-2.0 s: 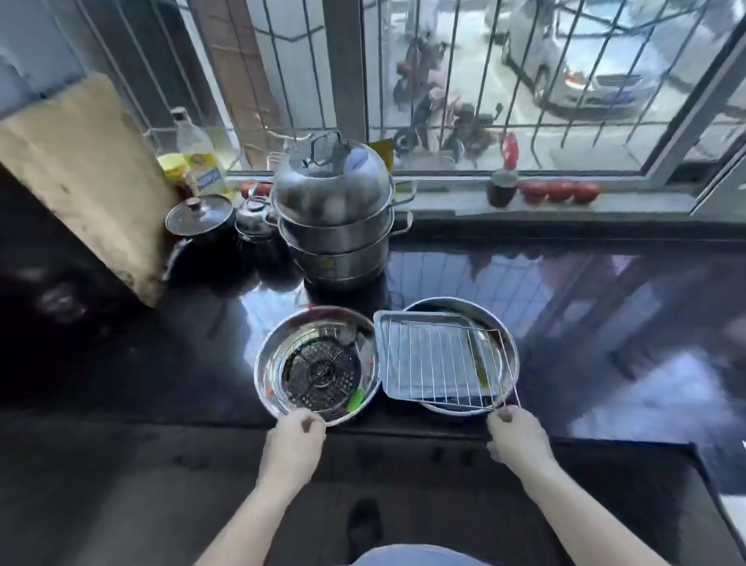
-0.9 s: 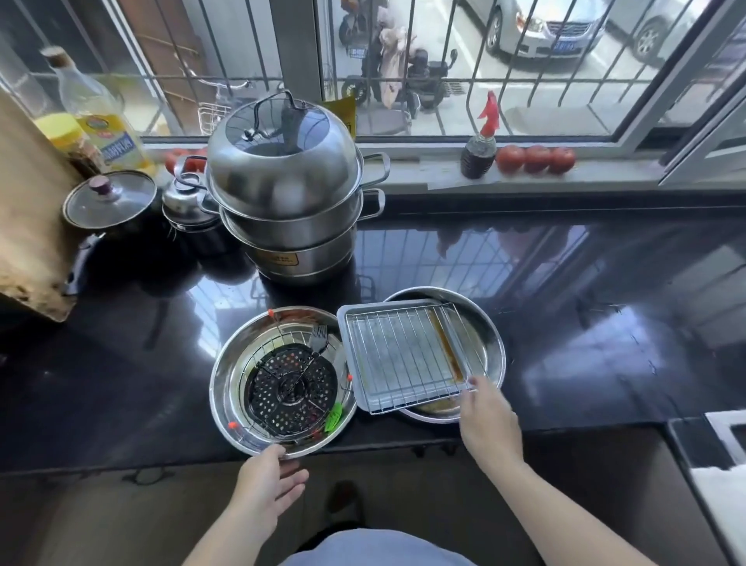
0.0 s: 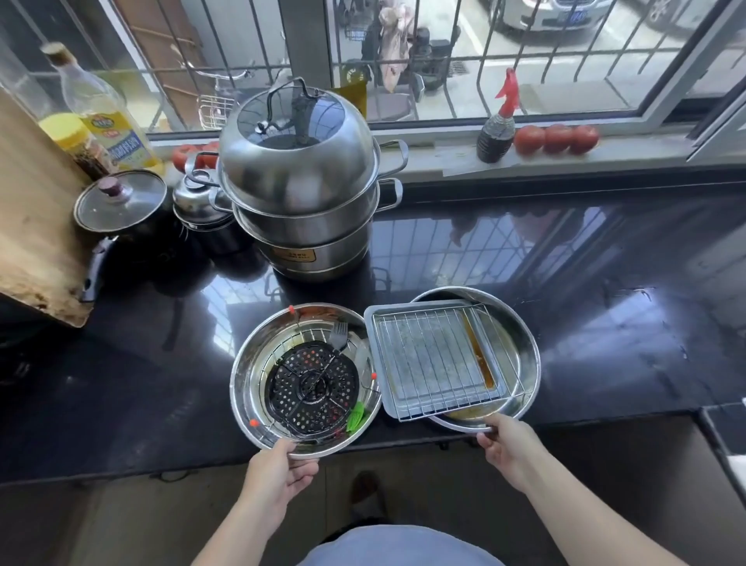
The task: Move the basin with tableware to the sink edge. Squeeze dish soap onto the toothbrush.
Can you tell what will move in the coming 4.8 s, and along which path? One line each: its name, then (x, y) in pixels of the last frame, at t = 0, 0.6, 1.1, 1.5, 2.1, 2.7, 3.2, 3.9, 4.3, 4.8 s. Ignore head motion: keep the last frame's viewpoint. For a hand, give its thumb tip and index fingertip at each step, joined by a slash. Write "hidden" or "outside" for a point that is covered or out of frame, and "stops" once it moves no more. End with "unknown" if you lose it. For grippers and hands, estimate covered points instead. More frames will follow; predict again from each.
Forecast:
steel basin with silicone brushes and utensils: (307, 380) (356, 369) (526, 355) (623, 341) (645, 299) (654, 316) (697, 343) (696, 327) stops
steel basin with baking tray and wire rack: (464, 358) (554, 347) outside outside outside outside stops
black round perforated baking pan: (312, 389) (363, 377) (544, 368) (648, 351) (669, 297) (682, 312) (729, 343) stops
left hand: (291, 449)/(305, 453) (339, 438)/(354, 440) (519, 416)/(529, 420) (621, 383)/(634, 392) (644, 306)/(650, 317) (656, 318)/(662, 332) (704, 354)/(706, 370) outside outside outside
right hand: (483, 422)/(481, 422) (570, 422)/(565, 422) outside outside outside outside outside outside outside outside

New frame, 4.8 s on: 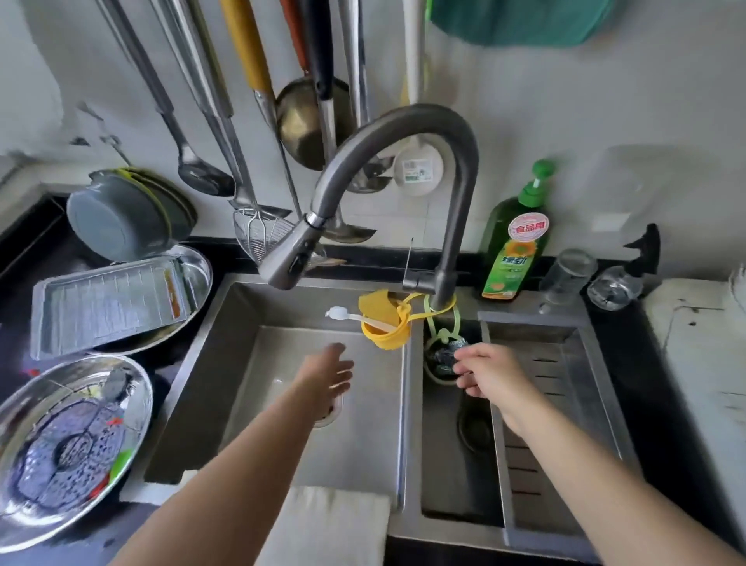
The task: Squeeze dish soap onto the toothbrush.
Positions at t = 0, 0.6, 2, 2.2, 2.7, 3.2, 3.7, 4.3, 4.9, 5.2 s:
white toothbrush: (360, 319) (347, 315) (520, 247) (530, 248) (526, 248) (513, 247) (509, 247) (524, 252) (524, 250) (520, 254)
left hand: (344, 349)/(347, 356) (334, 291)/(342, 292) (528, 222)/(545, 209) (541, 224)/(558, 208) (531, 223)/(546, 209) (523, 220)/(526, 210) (518, 222)/(523, 210) (528, 224)/(547, 214) (531, 223)/(548, 211) (524, 225)/(543, 213)
right hand: (468, 362)/(454, 358) (528, 268)/(518, 262) (543, 167)/(526, 164) (544, 167)/(526, 164) (545, 164)/(528, 165) (544, 162)/(528, 163) (545, 163)/(527, 165) (544, 162)/(526, 167) (537, 166)/(520, 172) (536, 165)/(520, 171)

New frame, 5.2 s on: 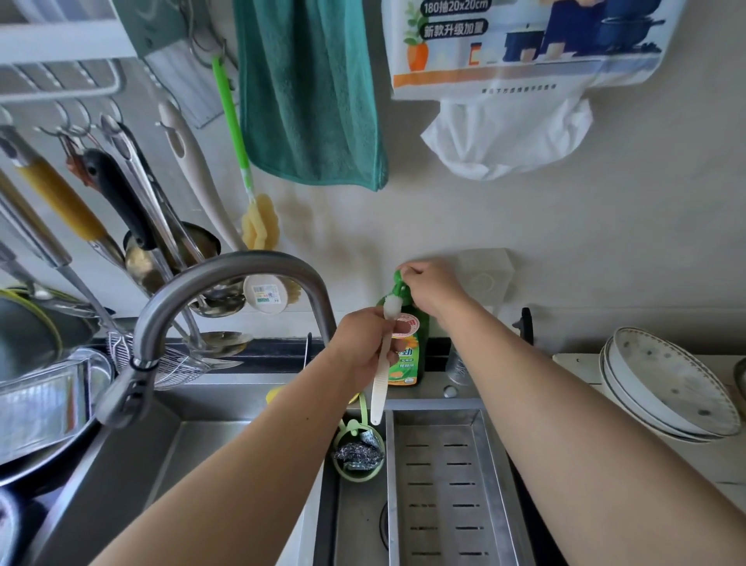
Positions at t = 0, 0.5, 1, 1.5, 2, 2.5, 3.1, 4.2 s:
white toothbrush: (385, 358) (220, 528) outside (97, 526) (129, 513) (99, 544) (144, 521) (168, 534)
thin metal faucet lever: (308, 349) (308, 349) (308, 349) (308, 365) (316, 362) (310, 360) (304, 363) (304, 363)
left hand: (386, 329)/(402, 318) (227, 455)/(245, 460) (86, 501)/(69, 544) (139, 442)/(123, 465) (152, 456)/(165, 453) (138, 461)/(135, 478) (136, 465)/(133, 473) (162, 486)/(151, 485)
right hand: (403, 268)/(390, 274) (399, 344)/(386, 345) (285, 423)/(271, 434) (297, 376)/(303, 381) (306, 363)/(310, 364) (299, 362)/(309, 362) (237, 476)/(231, 481) (155, 546)/(156, 561)

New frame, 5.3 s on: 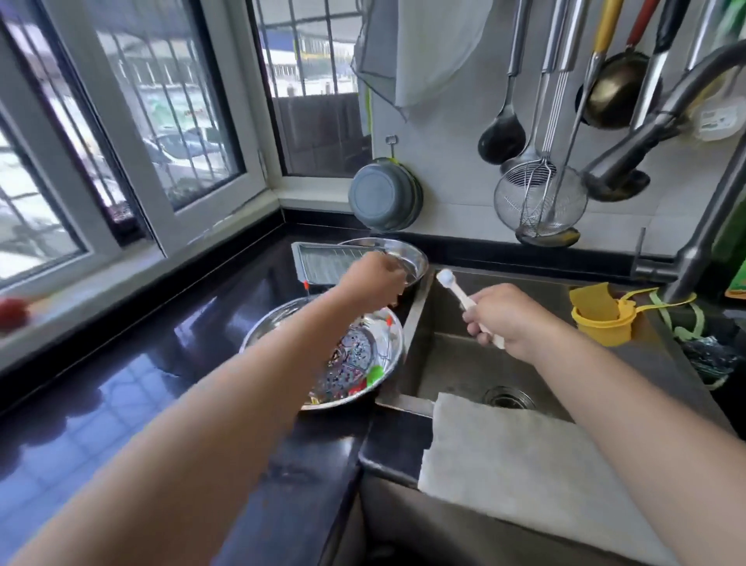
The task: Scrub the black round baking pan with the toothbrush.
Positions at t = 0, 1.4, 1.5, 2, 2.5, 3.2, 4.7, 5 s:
black round perforated baking pan: (344, 362) (444, 250) (506, 276) (515, 349) (527, 347) (531, 351) (528, 348) (525, 344)
white toothbrush: (470, 308) (561, 283) (610, 301) (576, 325) (568, 327) (547, 318) (562, 322) (569, 327)
left hand: (396, 276)/(396, 292) (398, 241)/(411, 239) (461, 281)/(471, 274) (487, 331)/(496, 330) (501, 345)/(516, 329) (509, 340)/(520, 324) (503, 340)/(516, 325) (500, 336)/(512, 321)
right hand: (476, 319)/(464, 319) (562, 282)/(550, 286) (609, 301)/(596, 303) (585, 335)/(572, 336) (581, 335)/(562, 311) (563, 334)/(544, 304) (577, 336)/(557, 309) (581, 336)/(565, 310)

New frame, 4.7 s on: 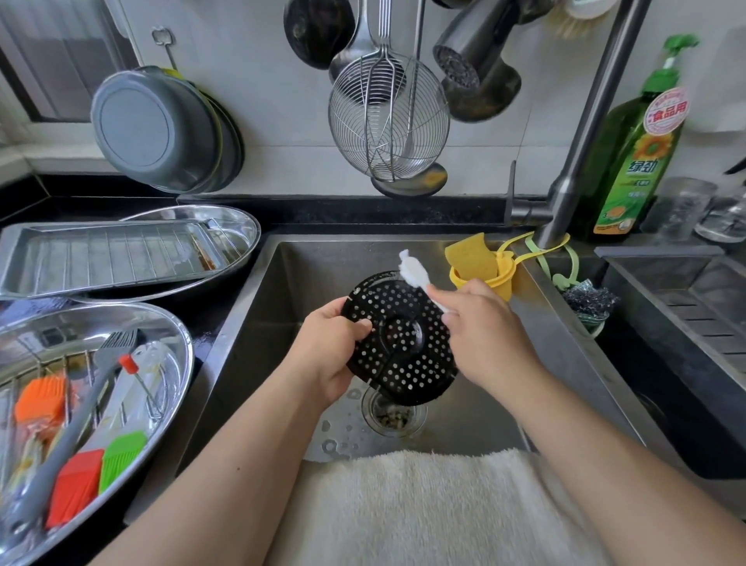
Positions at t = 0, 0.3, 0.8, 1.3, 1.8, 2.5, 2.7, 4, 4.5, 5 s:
white toothbrush: (436, 294) (444, 299) (417, 303) (416, 304) (420, 309) (431, 309) (432, 308) (457, 313) (447, 313) (451, 299)
left hand: (365, 333)/(379, 309) (359, 328)/(373, 304) (362, 328)/(375, 305) (362, 331)/(377, 306) (357, 328)/(370, 304) (354, 328)/(367, 305) (354, 329)/(367, 307) (360, 318)/(371, 301) (357, 309)/(369, 298) (362, 312)/(375, 303)
right hand: (454, 311)/(427, 277) (460, 309)/(438, 277) (438, 319)/(408, 284) (437, 322)/(405, 291) (434, 324)/(402, 298) (447, 322)/(416, 295) (448, 318)/(417, 296) (467, 310)/(483, 342) (464, 309)/(483, 343) (461, 298)/(487, 335)

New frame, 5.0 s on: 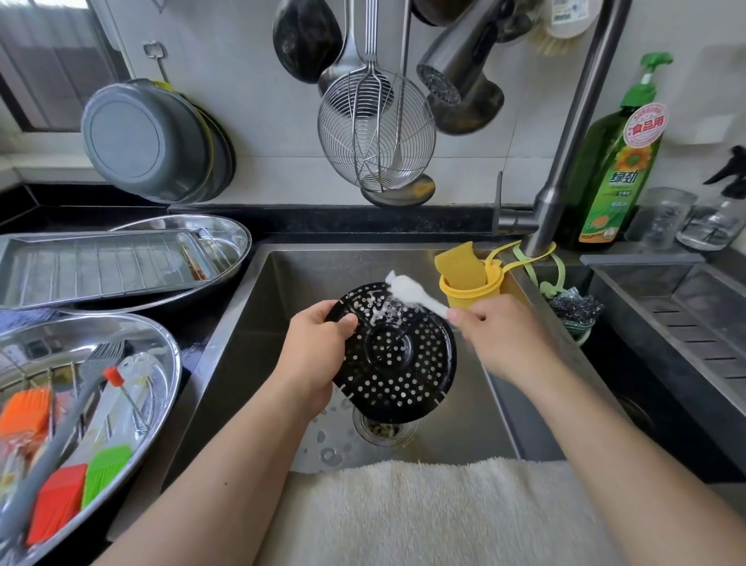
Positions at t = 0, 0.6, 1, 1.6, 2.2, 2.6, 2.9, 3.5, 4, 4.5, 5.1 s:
black round perforated baking pan: (388, 349) (397, 348) (385, 335) (367, 327) (371, 328) (366, 326) (365, 327) (379, 339) (378, 338) (380, 327) (398, 334)
white toothbrush: (438, 308) (405, 325) (432, 316) (432, 316) (441, 312) (423, 332) (430, 330) (440, 331) (445, 318) (453, 305) (439, 307)
left hand: (351, 321)/(364, 313) (356, 328)/(370, 313) (344, 326)/(353, 314) (324, 310)/(338, 301) (323, 310)/(338, 302) (320, 309)/(336, 301) (322, 299)/(339, 295) (343, 297)/(361, 294) (334, 305)/(353, 301) (335, 324)/(337, 310) (363, 363)/(383, 309)
right hand: (449, 307)/(474, 344) (422, 318)/(442, 355) (441, 312)/(467, 349) (448, 312)/(465, 348) (452, 310)/(468, 345) (437, 327)/(456, 360) (443, 325)/(468, 357) (441, 320)/(477, 346) (450, 309)/(482, 337) (461, 305)/(488, 343) (448, 305)/(477, 343)

